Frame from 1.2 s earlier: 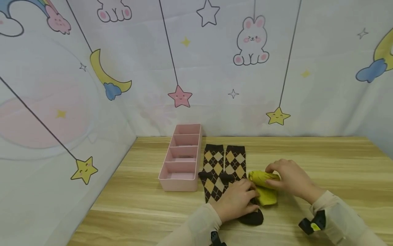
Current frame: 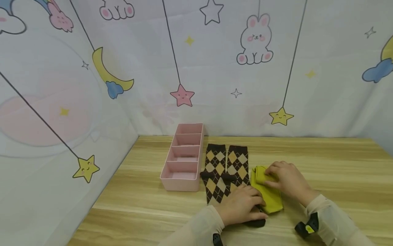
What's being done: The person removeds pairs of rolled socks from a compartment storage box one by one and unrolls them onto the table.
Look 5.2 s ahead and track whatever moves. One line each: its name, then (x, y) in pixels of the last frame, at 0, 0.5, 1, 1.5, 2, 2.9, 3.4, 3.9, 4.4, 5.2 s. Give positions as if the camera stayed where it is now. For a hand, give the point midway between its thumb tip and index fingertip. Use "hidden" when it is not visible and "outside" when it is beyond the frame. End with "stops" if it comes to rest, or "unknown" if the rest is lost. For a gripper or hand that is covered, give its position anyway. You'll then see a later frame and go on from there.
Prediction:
yellow sock with bear design: (267, 191) (268, 190) (268, 189) (267, 186) (266, 186) (267, 185) (267, 185) (267, 184) stops
right hand: (259, 177) (261, 175) (262, 170) (262, 162) (261, 157) (259, 159) (258, 159) (259, 158) (259, 155) (259, 151)

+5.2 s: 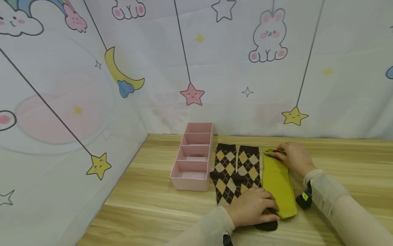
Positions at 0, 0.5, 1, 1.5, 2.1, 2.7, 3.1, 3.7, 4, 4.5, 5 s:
yellow sock with bear design: (278, 184) (278, 183) (278, 181) (277, 181) (278, 181) stops
right hand: (271, 152) (269, 147) (269, 145) (269, 145) (273, 143) (274, 151) (274, 150) (274, 146) (275, 144) stops

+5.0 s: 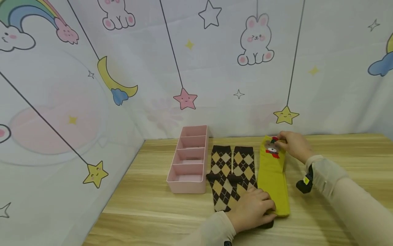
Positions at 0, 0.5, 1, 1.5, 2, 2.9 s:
yellow sock with bear design: (272, 176) (273, 172) (278, 171) (289, 173) (301, 179) (301, 184)
left hand: (271, 211) (271, 203) (277, 204) (290, 209) (305, 216) (306, 224)
right hand: (270, 143) (272, 142) (277, 140) (285, 141) (292, 145) (290, 150)

